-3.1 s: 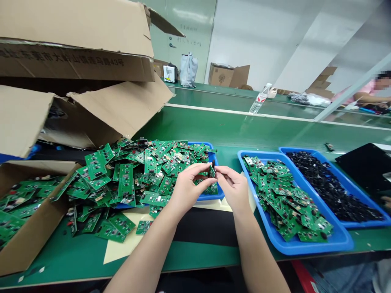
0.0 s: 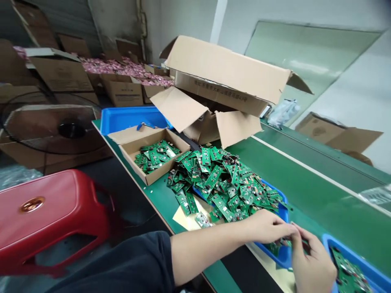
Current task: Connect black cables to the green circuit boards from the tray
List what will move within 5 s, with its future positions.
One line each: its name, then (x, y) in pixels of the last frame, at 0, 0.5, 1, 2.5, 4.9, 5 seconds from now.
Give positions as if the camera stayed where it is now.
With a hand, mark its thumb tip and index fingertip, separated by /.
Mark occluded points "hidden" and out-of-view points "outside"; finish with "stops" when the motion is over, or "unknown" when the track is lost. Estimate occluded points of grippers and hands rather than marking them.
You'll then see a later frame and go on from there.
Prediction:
small green circuit board: (292, 230) (301, 239) (310, 249) hidden hidden hidden

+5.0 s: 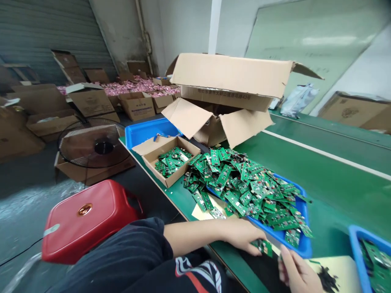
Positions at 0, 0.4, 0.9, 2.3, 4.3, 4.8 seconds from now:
small green circuit board: (263, 247) (245, 241) (232, 228) (242, 243) (243, 235) (238, 221)
black sheet on yellow backing paper: (266, 267) (266, 267) (266, 267) (271, 282) (254, 245) (254, 245)
left hand: (259, 259)/(264, 249) (243, 248)/(244, 246) (240, 239)/(236, 217) (241, 248)/(247, 238) (257, 248)/(246, 247) (243, 228)/(243, 226)
right hand: (279, 247)/(278, 264) (311, 255)/(308, 260) (317, 258)/(310, 261) (339, 260)/(339, 258) unknown

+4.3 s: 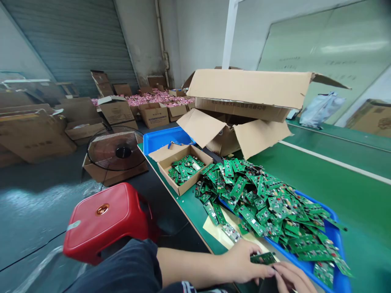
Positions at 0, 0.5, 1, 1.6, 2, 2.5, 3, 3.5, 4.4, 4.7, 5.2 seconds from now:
small green circuit board: (263, 259) (256, 242) (285, 273) (277, 269) (326, 264) outside (373, 211) (374, 203) (369, 211) stops
thin black strip: hidden (297, 275) (321, 271) hidden hidden outside outside outside outside outside outside
left hand: (281, 278)/(266, 274) (262, 251)/(262, 248) (277, 262)/(296, 274) (265, 255)/(283, 269) outside/(329, 288) outside outside outside (390, 215)/outside (384, 210)/outside outside

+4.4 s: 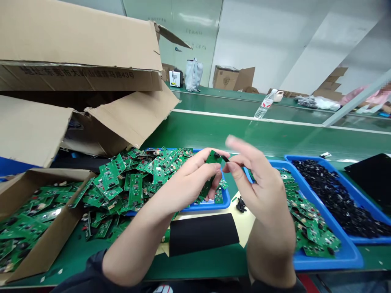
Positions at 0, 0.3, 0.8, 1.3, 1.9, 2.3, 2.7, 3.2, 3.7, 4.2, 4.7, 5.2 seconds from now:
small green circuit board: (211, 169) (211, 170) (211, 171) (210, 171) (213, 169) (208, 164) (214, 166) (214, 166) (217, 165) (215, 164) (215, 164) (222, 162)
thin black strip: (235, 166) (236, 172) (239, 171) (238, 172) (240, 172) (239, 173) (237, 168) (236, 168) (246, 161) (242, 189) (247, 193) (239, 177)
left hand: (220, 166)/(226, 167) (217, 163)/(226, 171) (221, 162)/(226, 174) (221, 162)/(229, 174) (221, 157)/(221, 173) (214, 155)/(218, 170) (220, 158)/(221, 181) (222, 155)/(223, 173) (223, 157)/(225, 178) (221, 155)/(227, 145) (222, 154)/(228, 146) (227, 160)/(222, 184)
right hand: (232, 168)/(224, 141) (228, 170)/(232, 132) (228, 169)/(229, 131) (227, 168)/(226, 134) (229, 165)/(229, 132) (229, 170)/(224, 138) (226, 166)/(221, 136) (225, 165)/(220, 137) (242, 154)/(234, 132) (229, 163)/(223, 167) (230, 159)/(226, 163) (238, 154)/(225, 151)

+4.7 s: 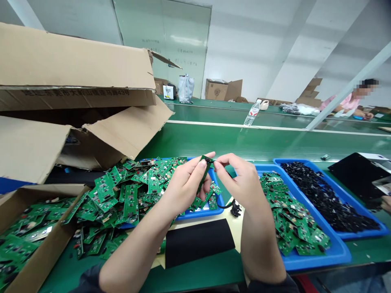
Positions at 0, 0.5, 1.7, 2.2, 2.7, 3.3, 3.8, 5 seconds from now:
small green circuit board: (204, 171) (209, 169) (206, 168) (199, 161) (200, 164) (203, 177) (209, 173) (208, 180)
thin black strip: (232, 195) (224, 181) (205, 142) (206, 191) (223, 221) (229, 217) (229, 193) (234, 211)
left hand: (208, 161)/(215, 154) (213, 167)/(211, 188) (212, 175)/(218, 163) (202, 169)/(212, 147) (203, 172)/(203, 154) (208, 193)/(212, 169) (212, 190)/(221, 171) (212, 197)/(222, 173)
right hand: (217, 165)/(214, 169) (223, 161)/(211, 159) (215, 171)/(212, 173) (251, 186)/(236, 183) (207, 183)/(209, 199) (207, 187)/(216, 204) (215, 176)/(215, 190) (214, 180)/(219, 197)

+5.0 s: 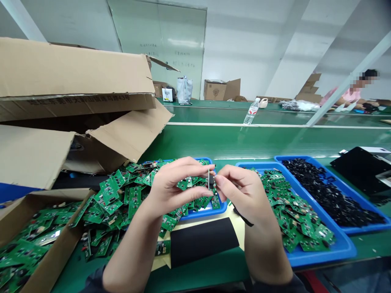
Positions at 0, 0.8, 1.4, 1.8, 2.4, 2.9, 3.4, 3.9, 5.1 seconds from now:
small green circuit board: (209, 179) (203, 179) (204, 174) (205, 169) (202, 161) (203, 164) (204, 165) (209, 170) (201, 166)
thin black strip: (235, 208) (232, 180) (219, 165) (219, 149) (213, 164) (215, 193) (220, 204) (214, 204) (218, 122)
left hand: (213, 195)/(221, 171) (208, 169)/(220, 175) (205, 171)/(217, 173) (209, 176)/(221, 158) (206, 168)/(207, 153) (208, 173)/(208, 157) (207, 172)/(209, 158) (212, 182)/(215, 155) (203, 162)/(204, 155)
right hand: (215, 179)/(220, 195) (220, 173)/(216, 181) (232, 163)/(241, 134) (222, 170)/(216, 166) (219, 186)/(211, 191) (211, 172)/(212, 175) (212, 171)/(215, 178) (211, 172)/(214, 177) (206, 168)/(229, 134)

